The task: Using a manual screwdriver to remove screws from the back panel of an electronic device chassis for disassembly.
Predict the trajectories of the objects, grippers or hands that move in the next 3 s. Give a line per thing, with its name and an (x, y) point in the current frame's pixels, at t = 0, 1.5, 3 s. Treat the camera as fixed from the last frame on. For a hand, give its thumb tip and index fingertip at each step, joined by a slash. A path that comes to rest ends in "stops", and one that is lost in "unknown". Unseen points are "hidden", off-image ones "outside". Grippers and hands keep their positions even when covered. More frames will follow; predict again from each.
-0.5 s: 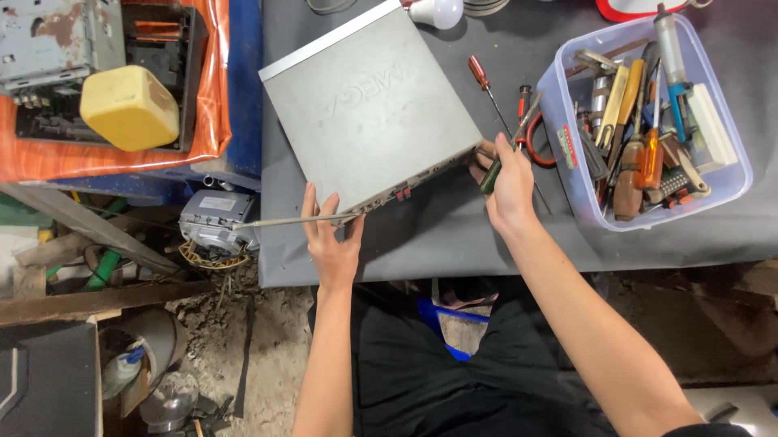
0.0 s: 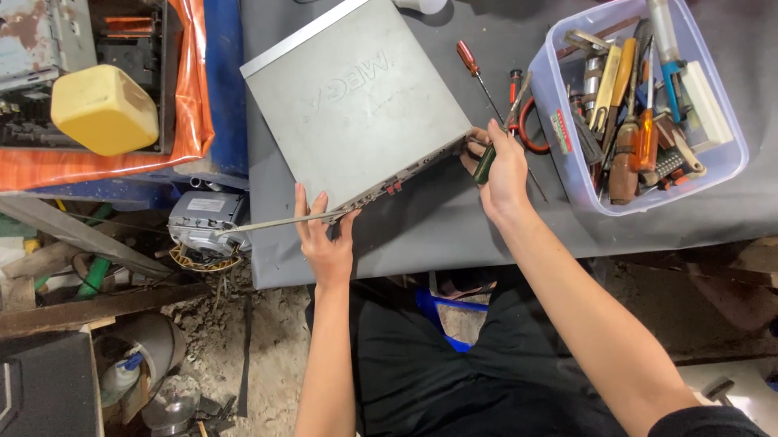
silver metal electronic device chassis: (356, 107) (359, 103) (357, 141)
green-handled screwdriver: (500, 136) (486, 174) (488, 179)
left hand: (354, 207)/(323, 194) (250, 111)/(245, 104) (288, 174)/(268, 165)
right hand: (491, 120)/(484, 139) (473, 180)/(471, 206) (474, 183)/(485, 206)

